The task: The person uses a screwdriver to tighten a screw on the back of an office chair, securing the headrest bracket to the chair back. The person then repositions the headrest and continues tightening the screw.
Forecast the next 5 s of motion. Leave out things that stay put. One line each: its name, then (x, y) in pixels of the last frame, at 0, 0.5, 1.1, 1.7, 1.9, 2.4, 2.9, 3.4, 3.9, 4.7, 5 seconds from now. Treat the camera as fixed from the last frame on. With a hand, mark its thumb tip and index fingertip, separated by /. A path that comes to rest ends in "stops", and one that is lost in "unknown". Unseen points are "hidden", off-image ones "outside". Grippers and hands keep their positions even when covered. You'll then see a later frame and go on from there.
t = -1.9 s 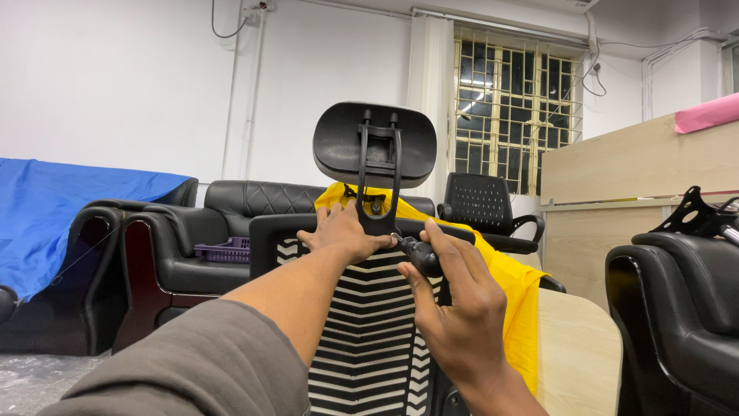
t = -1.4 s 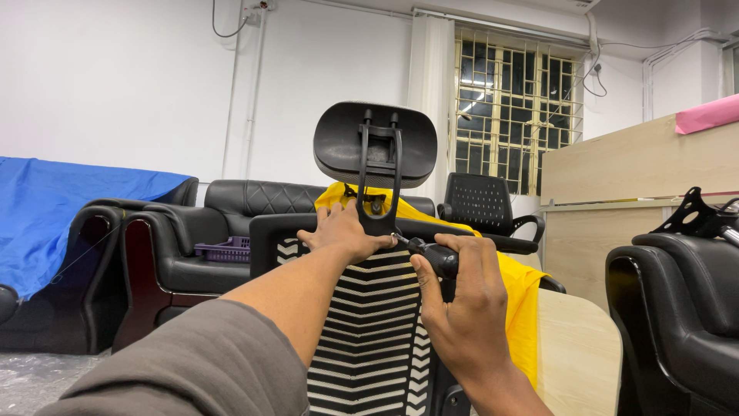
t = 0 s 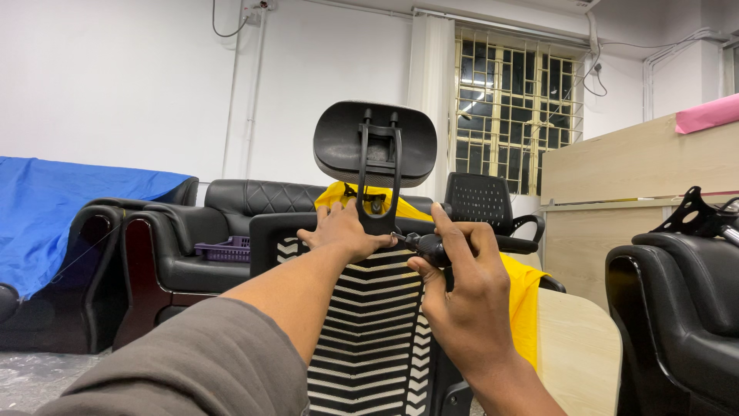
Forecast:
right hand: (415, 260)/(433, 206) (410, 275)/(444, 212) (416, 267)/(436, 214) (411, 260)/(441, 206) (417, 261)/(437, 210) (411, 262)/(432, 217) (433, 259)/(441, 218) (435, 261)/(427, 221) (430, 260)/(426, 220) (435, 259)/(428, 219) (438, 256)/(431, 214)

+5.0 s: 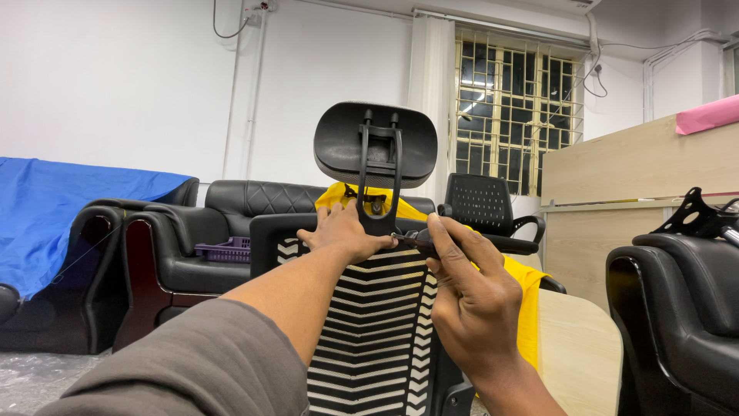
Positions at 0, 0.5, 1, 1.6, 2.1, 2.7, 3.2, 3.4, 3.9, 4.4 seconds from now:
right hand: (439, 257)/(432, 215) (440, 261)/(435, 221) (420, 265)/(435, 221) (426, 262)/(445, 221) (441, 254)/(446, 212) (440, 255)/(445, 217) (425, 265)/(443, 227) (425, 260)/(437, 226) (426, 263)/(440, 225) (448, 255)/(445, 222)

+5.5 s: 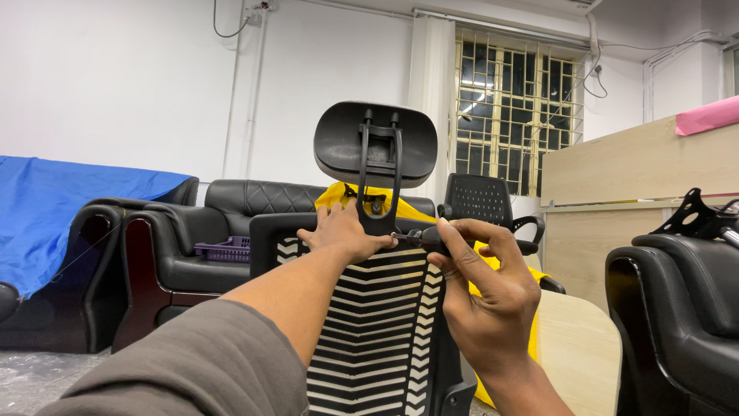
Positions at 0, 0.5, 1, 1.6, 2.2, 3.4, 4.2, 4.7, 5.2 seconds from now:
black T-handle screwdriver: (431, 239) (429, 240) (428, 240) (425, 247) (426, 244) (430, 240) (425, 241) (420, 250) (433, 245)
right hand: (441, 253)/(437, 218) (432, 256)/(439, 221) (433, 258)/(433, 226) (416, 265)/(435, 226) (422, 260)/(436, 221) (436, 258)/(438, 222) (436, 263)/(432, 229) (416, 270)/(423, 238) (442, 260)/(445, 223)

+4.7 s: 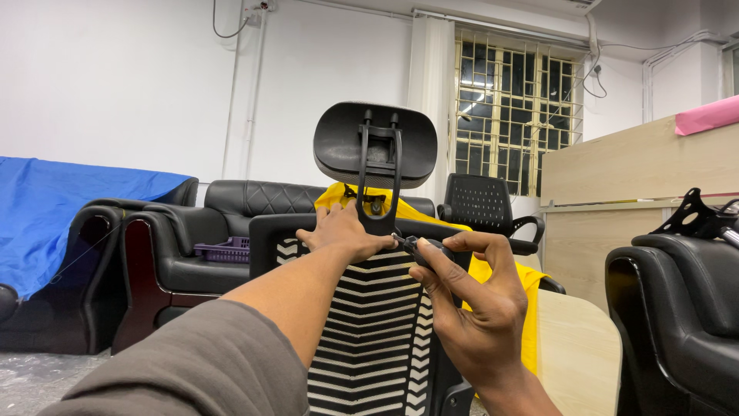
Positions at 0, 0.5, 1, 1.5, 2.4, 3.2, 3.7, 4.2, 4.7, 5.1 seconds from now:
black T-handle screwdriver: (420, 251) (434, 246) (429, 247) (425, 248) (423, 248) (426, 248) (429, 252) (430, 255) (431, 259) (434, 260)
right hand: (416, 271)/(424, 239) (442, 261)/(445, 224) (431, 262)/(438, 223) (421, 267)/(433, 227) (445, 275)/(425, 233) (445, 265)/(433, 227) (433, 270)/(437, 227) (419, 272)/(442, 230) (421, 277)/(447, 240) (426, 277)/(447, 241)

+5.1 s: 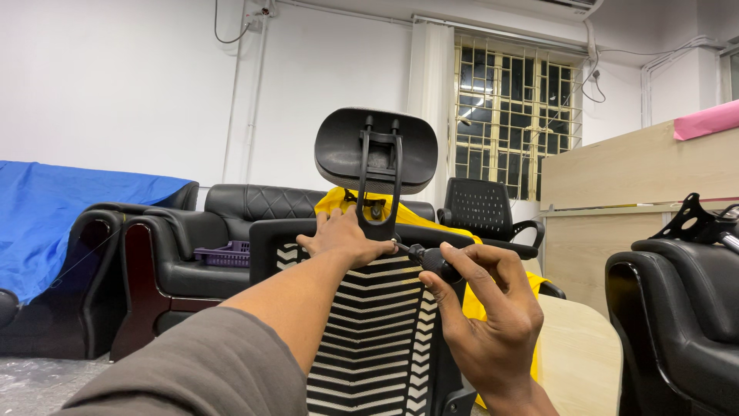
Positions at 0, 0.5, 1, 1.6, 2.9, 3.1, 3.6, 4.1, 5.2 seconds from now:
right hand: (426, 277)/(447, 242) (435, 274)/(449, 240) (430, 269)/(461, 238) (433, 268)/(464, 242) (425, 288)/(443, 245) (437, 282)/(441, 245) (431, 281)/(435, 248) (429, 283)/(431, 254) (430, 282)/(433, 246)

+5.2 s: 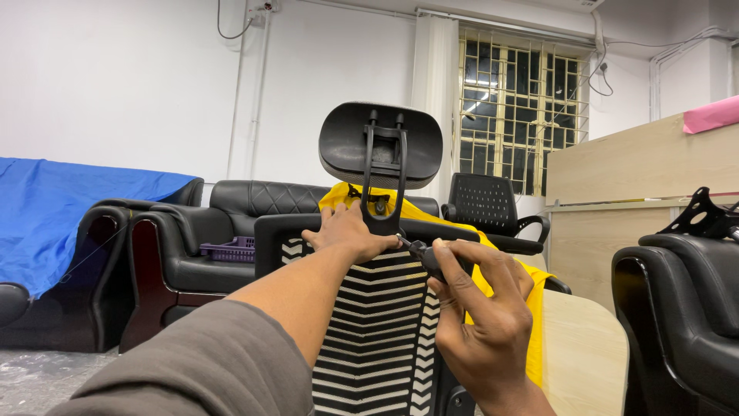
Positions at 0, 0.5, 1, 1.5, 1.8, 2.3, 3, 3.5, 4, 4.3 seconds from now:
right hand: (433, 280)/(437, 244) (441, 276)/(443, 238) (435, 280)/(440, 247) (422, 291)/(438, 254) (439, 281)/(441, 247) (426, 278)/(437, 241) (421, 280)/(433, 242) (418, 284)/(431, 244) (421, 282)/(445, 239) (433, 277)/(440, 237)

